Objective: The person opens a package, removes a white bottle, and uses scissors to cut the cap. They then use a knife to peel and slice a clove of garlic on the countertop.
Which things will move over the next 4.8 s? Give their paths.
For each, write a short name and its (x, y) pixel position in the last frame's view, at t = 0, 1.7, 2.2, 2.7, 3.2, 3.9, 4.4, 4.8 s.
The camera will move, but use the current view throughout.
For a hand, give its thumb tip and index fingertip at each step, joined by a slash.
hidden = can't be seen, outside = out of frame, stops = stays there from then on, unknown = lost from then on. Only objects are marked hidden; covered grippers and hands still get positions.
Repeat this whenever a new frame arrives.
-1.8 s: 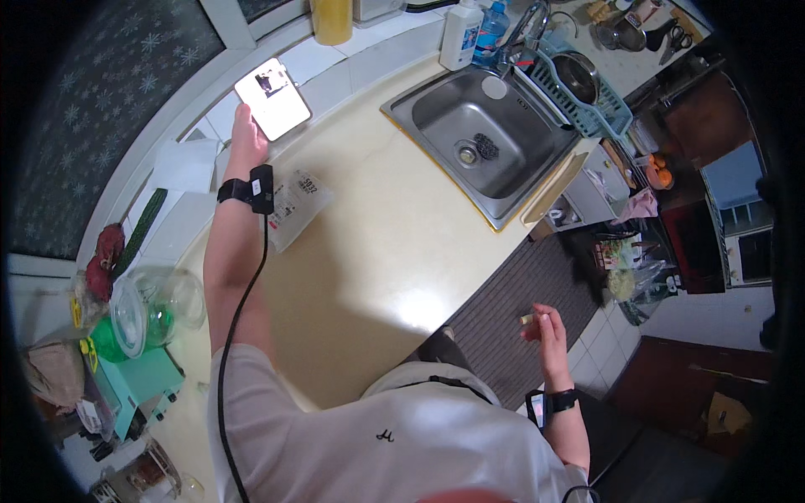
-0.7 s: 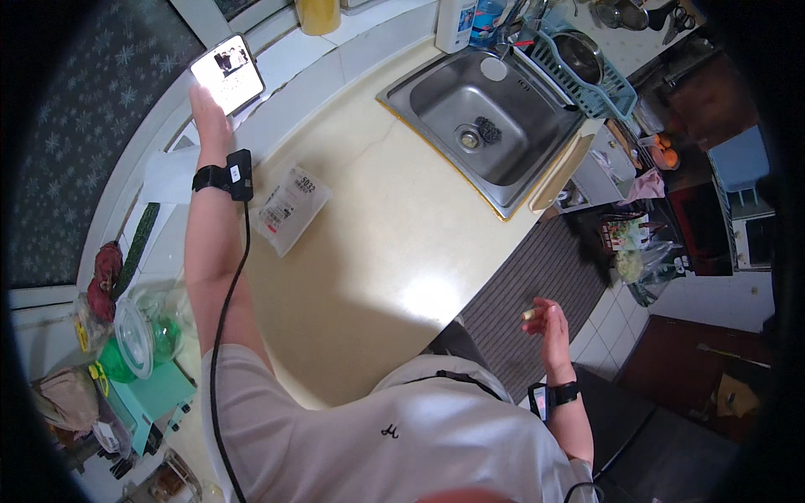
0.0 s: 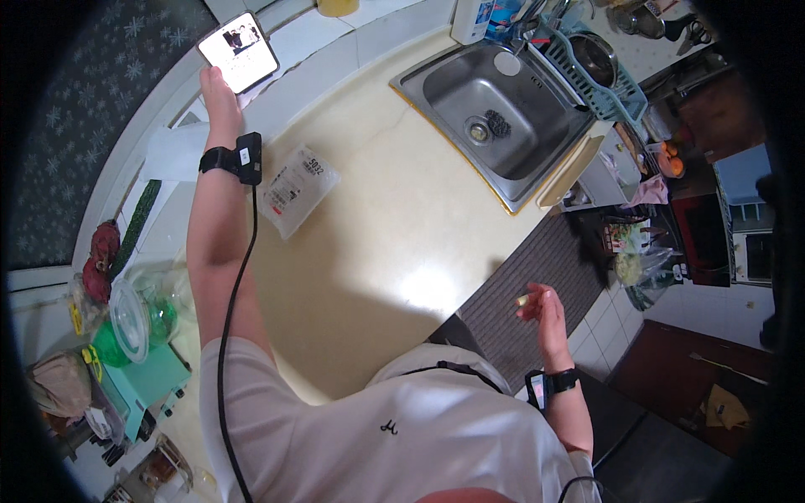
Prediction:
smartphone: (239, 54) (264, 38) (264, 38) (264, 38) hidden hidden hidden hidden
white padded mailer with shipping label: (299, 190) (456, 265) (508, 230) (514, 245) (536, 211) (366, 267) (372, 259) (397, 246)
black-handled scissors: (694, 33) (694, 33) (695, 43) hidden (593, 122) (482, 256) (469, 252) (467, 247)
left hand: (212, 67)/(220, 61) (428, 262)/(395, 254) (479, 231)/(444, 222) (486, 249)/(447, 242) (502, 212)/(465, 209) (325, 270)/(308, 261) (335, 256)/(311, 256) (367, 242)/(335, 241)
right hand: (550, 290)/(529, 287) (688, 42)/(686, 36) (690, 34)/(684, 26) unknown

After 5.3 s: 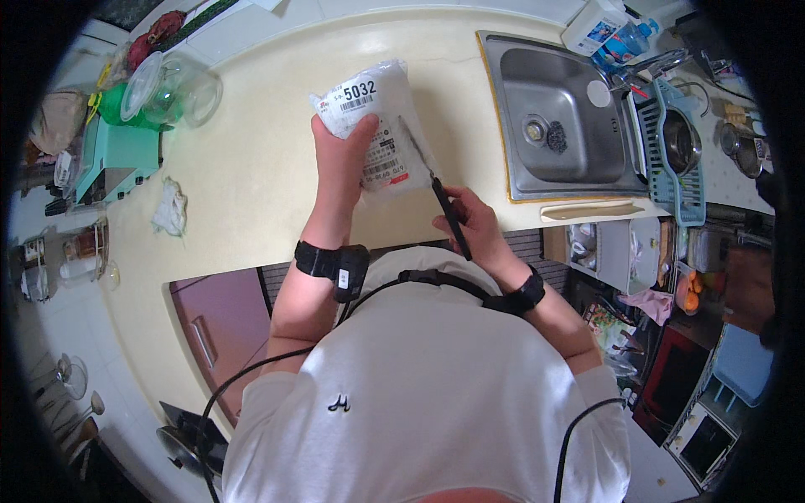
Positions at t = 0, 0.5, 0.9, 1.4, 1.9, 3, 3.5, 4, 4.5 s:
white padded mailer with shipping label: (376, 128) (386, 140) (379, 146) (310, 165) (305, 181) (346, 167) (259, 164) (219, 193) (235, 182)
black-handled scissors: (435, 184) (433, 162) (421, 157) (434, 163) (425, 143) (434, 146) stops
white plastic bottle: hidden hidden hidden hidden (308, 197) (368, 171) (382, 148) stops
white screw cap: hidden hidden hidden hidden (326, 212) (392, 188) (411, 178) stops
left hand: (374, 118)/(349, 106) (387, 127)/(364, 117) (384, 137)/(362, 126) (287, 151)/(310, 144) (270, 178)/(301, 161) (303, 145)/(308, 147) (228, 164)/(243, 152) (205, 184)/(212, 176) (205, 173)/(215, 156)
right hand: (431, 222)/(439, 197) (421, 197)/(429, 174) (415, 191)/(421, 174) (442, 186)/(445, 164) (425, 158)/(419, 141) (359, 175)/(354, 170) (390, 163)/(389, 152) (391, 164)/(395, 149) (393, 163)/(398, 149)

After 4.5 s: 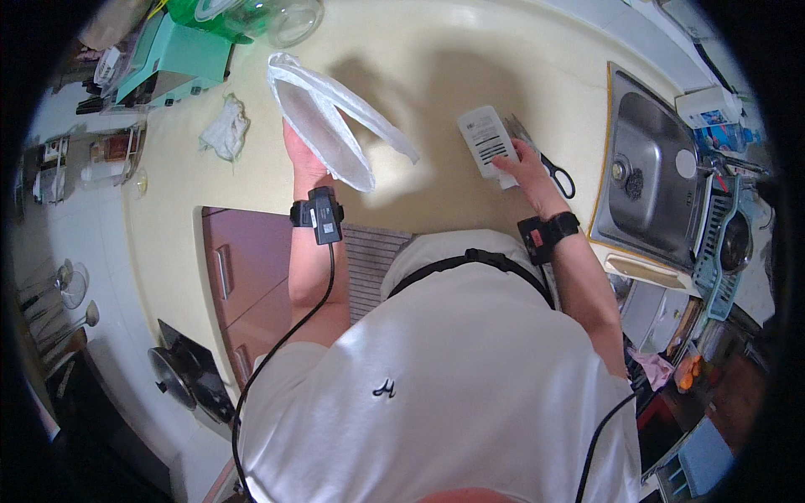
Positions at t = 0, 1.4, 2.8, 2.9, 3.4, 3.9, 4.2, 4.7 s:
white padded mailer with shipping label: (321, 123) (321, 96) stops
white plastic bottle: (488, 142) (485, 136) (420, 191) (439, 201) (469, 208) (467, 199) (472, 198) (482, 159)
white screw cap: (508, 181) (507, 174) (416, 136) hidden hidden hidden hidden hidden
small white nozzle tip: hidden (509, 192) (489, 174) stops
left hand: (289, 104)/(306, 88) (285, 114)/(278, 117) (412, 208)/(453, 167) (436, 217)/(468, 175) (432, 203)/(511, 201) (445, 211)/(507, 185) (458, 228)/(507, 192) (483, 203)/(497, 135)
right hand: (494, 159)/(498, 144) (507, 172)/(511, 148) (467, 128)/(487, 125) (439, 142)/(473, 135) (466, 134)/(474, 136) (478, 135)/(504, 125) (503, 168)/(514, 148) (515, 159)/(542, 139)

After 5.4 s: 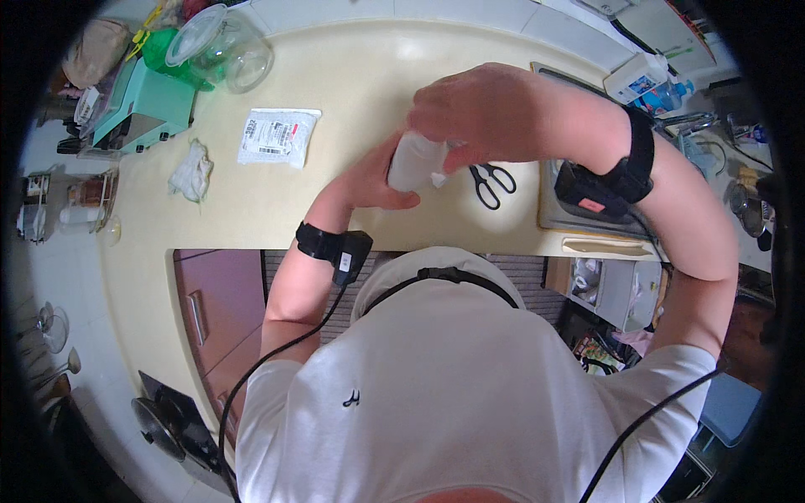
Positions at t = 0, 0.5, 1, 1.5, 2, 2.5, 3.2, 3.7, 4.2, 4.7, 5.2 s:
white plastic bottle: (416, 161) (417, 160) (417, 153) (418, 149) (388, 139) (377, 154) (387, 143) (387, 139) (388, 143) (395, 141) (397, 144)
small white bottle seal: hidden hidden hidden hidden hidden hidden hidden hidden hidden (388, 134) (435, 112)
left hand: (417, 201)/(432, 136) (423, 192)/(424, 131) (423, 189)/(422, 126) (424, 184)/(423, 125) (407, 173)/(387, 121) (401, 175)/(371, 139) (413, 162)/(385, 133) (415, 155)/(387, 128) (413, 157)/(388, 126) (415, 161)/(385, 125) (415, 163)/(383, 128)
right hand: (442, 155)/(434, 129) (441, 141)/(422, 124) (435, 137)/(426, 115) (443, 124)/(429, 105) (446, 123)/(438, 102) (425, 133)/(419, 126) (397, 151)/(393, 148) (393, 149)/(386, 143) (399, 143)/(388, 138) (395, 129)/(398, 120) (438, 112)/(445, 111)

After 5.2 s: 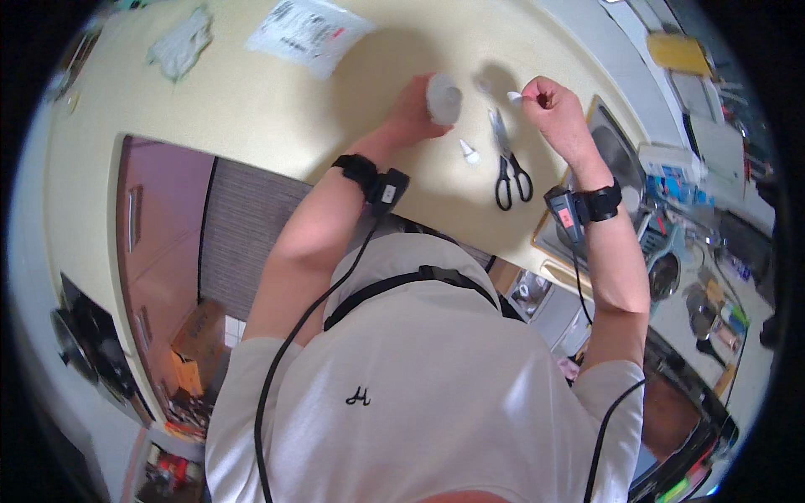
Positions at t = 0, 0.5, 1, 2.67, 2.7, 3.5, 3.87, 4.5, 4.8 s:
white plastic bottle: (443, 101) (404, 79) (437, 98) (437, 98) (437, 98) (437, 98) (447, 93) (458, 99) (460, 100)
small white bottle seal: (514, 97) (598, 297) hidden hidden hidden hidden hidden hidden hidden
left hand: (448, 127)/(432, 76) (396, 100)/(401, 62) (386, 119)/(348, 64) (323, 190)/(274, 160) (325, 190)/(276, 162) (433, 145)/(395, 67) (462, 132)/(434, 57) (469, 128)/(455, 72) (471, 129)/(455, 71)
right hand: (519, 99)/(524, 102) (597, 303)/(595, 304) (572, 348)/(569, 348) (572, 331)/(570, 332) (575, 330)/(572, 331) (539, 204)/(539, 198) (478, 104)/(474, 105) (467, 92)/(469, 92) (467, 93)/(470, 91)

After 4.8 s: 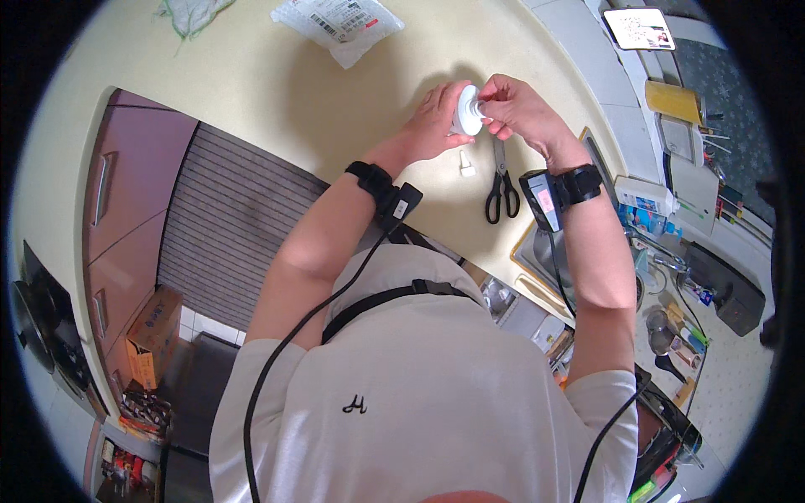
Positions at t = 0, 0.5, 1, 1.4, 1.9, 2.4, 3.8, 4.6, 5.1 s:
black-handled scissors: (501, 172) (501, 172) (498, 173) (500, 173) (526, 180) (533, 176) (528, 167) (538, 160) (531, 162)
left hand: (469, 140)/(466, 83) (469, 139)/(466, 83) (464, 140)/(463, 84) (462, 139)/(462, 84) (467, 140)/(459, 88) (473, 137)/(458, 93) (461, 135)/(453, 101) (466, 138)/(454, 95) (465, 137)/(453, 93)
right hand: (478, 106)/(480, 104) (474, 105)/(478, 104) (497, 205)/(507, 184) (501, 203)/(512, 174) (515, 211)/(532, 185) (534, 219)/(547, 181) (536, 212)/(537, 176) (554, 201)/(556, 167) (545, 204)/(548, 180)

